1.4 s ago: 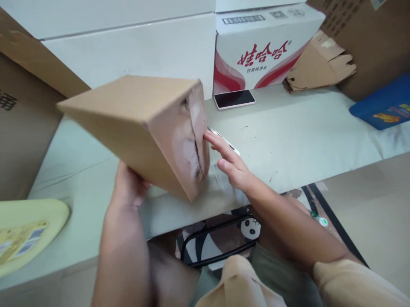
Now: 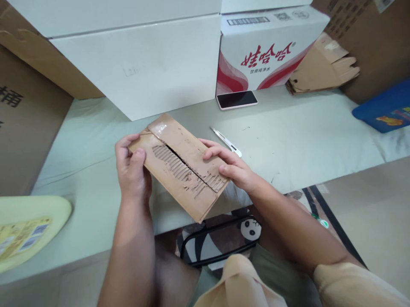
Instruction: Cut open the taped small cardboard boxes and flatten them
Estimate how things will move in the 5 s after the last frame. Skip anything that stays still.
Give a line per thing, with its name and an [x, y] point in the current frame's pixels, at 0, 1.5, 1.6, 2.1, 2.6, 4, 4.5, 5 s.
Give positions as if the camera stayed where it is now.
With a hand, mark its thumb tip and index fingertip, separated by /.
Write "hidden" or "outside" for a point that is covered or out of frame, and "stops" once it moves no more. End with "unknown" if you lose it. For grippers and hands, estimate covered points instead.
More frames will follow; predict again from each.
small brown cardboard box: [181, 166] [186, 172] [186, 172] [185, 172] [185, 172] hidden [154, 171] [184, 134]
white utility knife: [227, 142] [197, 153] [197, 155] [195, 159] [194, 161] [219, 140] [215, 133] hidden
left hand: [144, 150]/[135, 139] [157, 150]/[150, 139] stops
right hand: [216, 169]/[203, 163] [207, 172]/[182, 164] [205, 172]/[181, 161] [203, 174]/[179, 153] [201, 174]/[181, 156] [216, 153]/[214, 154] [212, 170]/[196, 140] [207, 164]/[202, 149]

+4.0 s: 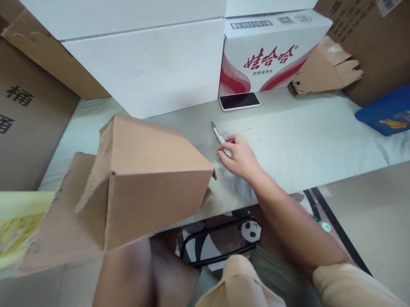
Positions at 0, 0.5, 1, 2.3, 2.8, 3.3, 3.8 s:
small brown cardboard box: hidden [156, 169] [186, 134] [180, 136] [170, 159] [157, 151] [149, 140]
right hand: [218, 152]/[216, 154] [215, 168]/[199, 140] [209, 164]/[204, 149] [228, 134]/[227, 144] [234, 138]/[228, 135] [231, 137]/[232, 142] [226, 137]/[228, 138]

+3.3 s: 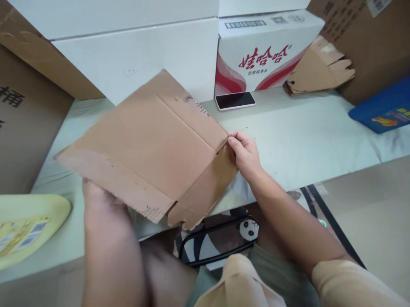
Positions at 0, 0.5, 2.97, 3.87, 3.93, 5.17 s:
small brown cardboard box: [154, 152] [145, 140] [324, 63] hidden hidden hidden
small brown cardboard box: [54, 64] [54, 64] [54, 64] outside outside [166, 154]
right hand: [226, 137]/[228, 142] [221, 136]/[224, 138] [296, 108]/[283, 106] [54, 133]/[52, 128] [59, 130]/[58, 127] [219, 161]/[218, 148]

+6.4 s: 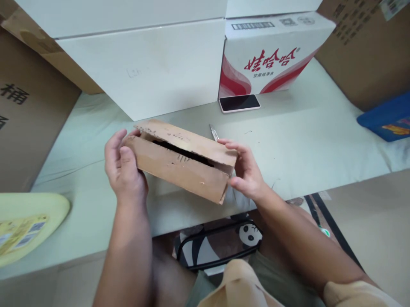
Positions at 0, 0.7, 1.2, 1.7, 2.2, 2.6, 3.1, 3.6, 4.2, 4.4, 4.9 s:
small brown cardboard box: [181, 160] [183, 161] [189, 160] [163, 147] [200, 130] [191, 161] [188, 162] [193, 169] [204, 176] stops
white utility knife: [215, 134] [215, 134] [215, 134] [215, 134] [215, 134] [215, 134] [219, 143] [226, 140] [219, 157] [220, 158] [214, 160]
left hand: [127, 150]/[123, 132] [133, 145]/[136, 135] [143, 150]/[141, 136] [111, 153]/[109, 140] [171, 158]/[178, 176] [132, 148]/[131, 137] [162, 160]/[149, 138] [166, 164]/[156, 141] [182, 162]/[175, 144] [183, 163]/[170, 134] [183, 163]/[172, 136]
right hand: [228, 182]/[223, 147] [221, 166]/[217, 162] [222, 170]/[218, 165] [232, 146]/[222, 142] [233, 173]/[214, 145] [221, 182]/[205, 164] [218, 160]/[217, 150] [232, 148]/[229, 145] [223, 167]/[213, 160] [225, 169]/[213, 160] [220, 172]/[211, 166]

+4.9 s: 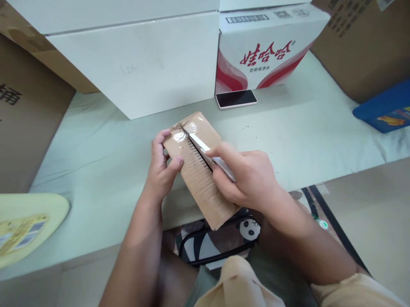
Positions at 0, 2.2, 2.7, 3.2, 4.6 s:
small brown cardboard box: [204, 169] [174, 182] [197, 148] [194, 147] [178, 161]
white utility knife: [211, 154] [226, 133] stops
right hand: [218, 166]/[209, 160] [208, 161]/[208, 159] [222, 142]/[228, 132] [253, 130]/[238, 122] [236, 142]/[224, 138]

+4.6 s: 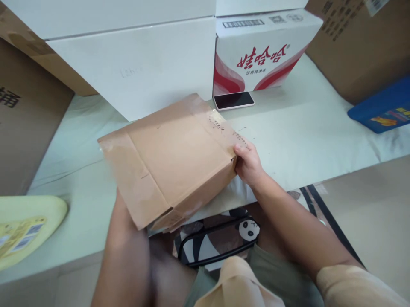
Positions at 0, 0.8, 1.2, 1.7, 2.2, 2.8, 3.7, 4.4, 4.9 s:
small brown cardboard box: [176, 162] [163, 152] [149, 145] [159, 151] [166, 149] [165, 144] [176, 137] [390, 47] [342, 41]
right hand: [233, 143]/[221, 140] [241, 135]/[228, 141] [229, 137]/[232, 132] [227, 136]/[233, 141] [230, 135]/[234, 139] [229, 135]/[235, 140] [212, 163]/[212, 163] [345, 113]/[348, 122] [329, 82]/[329, 73]

